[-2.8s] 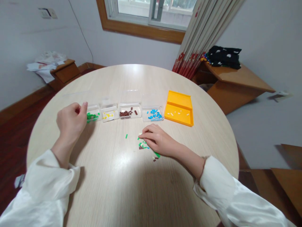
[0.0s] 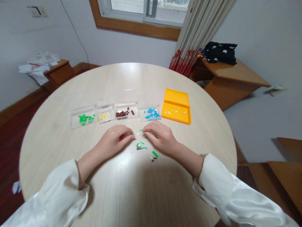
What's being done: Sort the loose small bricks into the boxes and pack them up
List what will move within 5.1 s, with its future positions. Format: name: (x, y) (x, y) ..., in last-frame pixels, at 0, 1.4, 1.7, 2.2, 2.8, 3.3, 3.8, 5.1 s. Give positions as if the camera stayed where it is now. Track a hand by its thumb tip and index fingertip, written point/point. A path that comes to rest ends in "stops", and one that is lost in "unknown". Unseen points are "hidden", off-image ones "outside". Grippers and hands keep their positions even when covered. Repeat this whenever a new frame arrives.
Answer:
small green brick: (141, 131) (137, 133) (108, 113) hidden hidden hidden hidden hidden
narrow green brick: (123, 137) (123, 137) (123, 137) (123, 137) (123, 137) (123, 137) (123, 137) (123, 130)
small cream brick: (137, 134) hidden hidden hidden (146, 129) (151, 117) (174, 106) hidden
left hand: (134, 135)/(132, 137) (134, 135)/(134, 138) (106, 117)/(105, 122) (72, 110)/(71, 119) (74, 109)/(73, 118) (86, 110)/(85, 117) (120, 125)/(118, 131) (124, 131)/(124, 130)
right hand: (144, 132)/(141, 134) (141, 135)/(139, 136) (140, 137)/(136, 138) (139, 137)/(137, 138) (147, 128)/(144, 129) (154, 121)/(149, 120) (176, 106)/(176, 108) (160, 119)/(156, 120)

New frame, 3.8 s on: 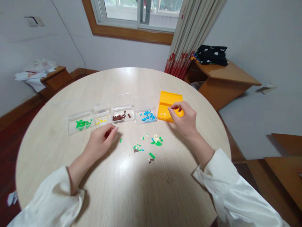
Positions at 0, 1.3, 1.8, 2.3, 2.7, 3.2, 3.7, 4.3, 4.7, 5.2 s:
narrow green brick: (121, 140) (120, 134) (81, 112) (71, 111) hidden hidden hidden hidden hidden hidden
small cream brick: hidden hidden hidden hidden hidden (145, 131) (181, 102) hidden hidden hidden
left hand: (117, 129)/(116, 135) (121, 134)/(121, 134) (86, 113)/(80, 110) (75, 113)/(69, 109) (76, 113)/(68, 108) (83, 113)/(81, 114) (134, 135)/(136, 136) (142, 139)/(146, 139) (143, 139)/(144, 140) (125, 126)/(127, 127)
right hand: (170, 108)/(171, 110) (155, 121)/(152, 122) (143, 141)/(141, 139) (142, 139)/(142, 141) (142, 138)/(142, 141) (146, 130)/(147, 134) (181, 102)/(181, 105) (180, 104)/(179, 101) (175, 107)/(173, 104) (153, 125)/(151, 126)

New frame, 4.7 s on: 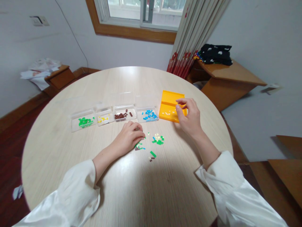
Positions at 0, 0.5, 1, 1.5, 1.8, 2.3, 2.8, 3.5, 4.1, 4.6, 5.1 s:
small cream brick: hidden hidden hidden hidden hidden (158, 121) (173, 110) hidden hidden hidden hidden
tiny green brick: hidden (145, 138) (145, 138) (145, 138) (145, 138) (145, 138) (144, 135) (141, 130) (109, 122) hidden hidden
left hand: (144, 137)/(145, 138) (126, 124)/(129, 125) (85, 113)/(86, 111) (83, 114)/(85, 113) (87, 112)/(90, 114) (134, 128)/(137, 127) (150, 134)/(148, 133) (141, 130)/(139, 132) (108, 123)/(106, 125) (88, 118)/(87, 117) (84, 119)/(83, 117)
right hand: (177, 106)/(175, 103) (155, 124)/(152, 125) (150, 134)/(148, 138) (150, 134)/(150, 137) (150, 133)/(150, 136) (161, 122)/(159, 122) (175, 109)/(173, 109) (172, 108)/(170, 106) (168, 111)/(168, 109) (170, 110)/(170, 109) (169, 112)/(168, 111)

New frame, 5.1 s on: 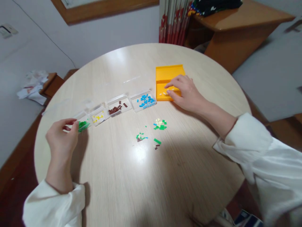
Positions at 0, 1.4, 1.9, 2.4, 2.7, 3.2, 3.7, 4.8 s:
small cream brick: hidden hidden hidden (160, 121) (163, 104) (176, 83) hidden hidden
left hand: (78, 124)/(78, 122) (131, 124)/(133, 126) (134, 125)/(136, 128) (134, 125)/(136, 128) (135, 126)/(136, 128) (133, 126)/(135, 127) (136, 126)/(135, 127) (155, 122)/(160, 122)
right hand: (167, 91)/(165, 90) (160, 120)/(158, 121) (160, 121)/(159, 122) (160, 121)/(162, 122) (165, 103)/(166, 105) (178, 83)/(176, 83) (176, 84)/(174, 84) (161, 105)/(158, 106)

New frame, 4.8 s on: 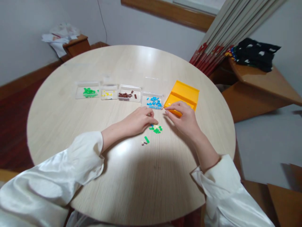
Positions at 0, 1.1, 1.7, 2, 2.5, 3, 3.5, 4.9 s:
left hand: (153, 122)/(157, 125) (140, 112)/(142, 115) (119, 97)/(121, 99) (105, 89)/(105, 89) (98, 88)/(97, 87) (120, 102)/(120, 102) (147, 118)/(144, 119) (135, 113)/(135, 115)
right hand: (166, 111)/(163, 111) (163, 111)/(162, 112) (164, 111)/(162, 112) (164, 110)/(163, 111) (165, 109)/(164, 110) (165, 108)/(162, 107) (143, 120)/(143, 121) (159, 125)/(157, 128)

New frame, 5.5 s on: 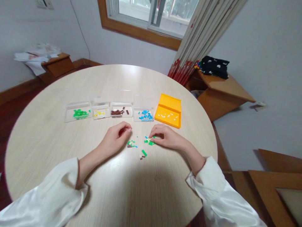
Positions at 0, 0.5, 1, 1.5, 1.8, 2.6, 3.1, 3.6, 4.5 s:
bunch of cream bricks: (148, 139) (149, 138) (164, 116) hidden hidden hidden hidden hidden hidden
small cream brick: hidden hidden hidden hidden hidden (147, 136) (151, 128) (170, 112) hidden
left hand: (131, 130)/(131, 132) (132, 130)/(131, 134) (132, 131)/(131, 134) (133, 131)/(131, 134) (132, 131)/(131, 134) (132, 131)/(132, 134) (132, 131)/(132, 135) (132, 131)/(132, 135) (133, 138)/(139, 139)
right hand: (150, 140)/(149, 141) (149, 137)/(149, 140) (165, 115)/(164, 116) (180, 110)/(179, 107) (159, 123)/(157, 124) (148, 139)/(145, 138) (151, 129)/(151, 130) (170, 113)/(170, 114) (176, 110)/(178, 102)

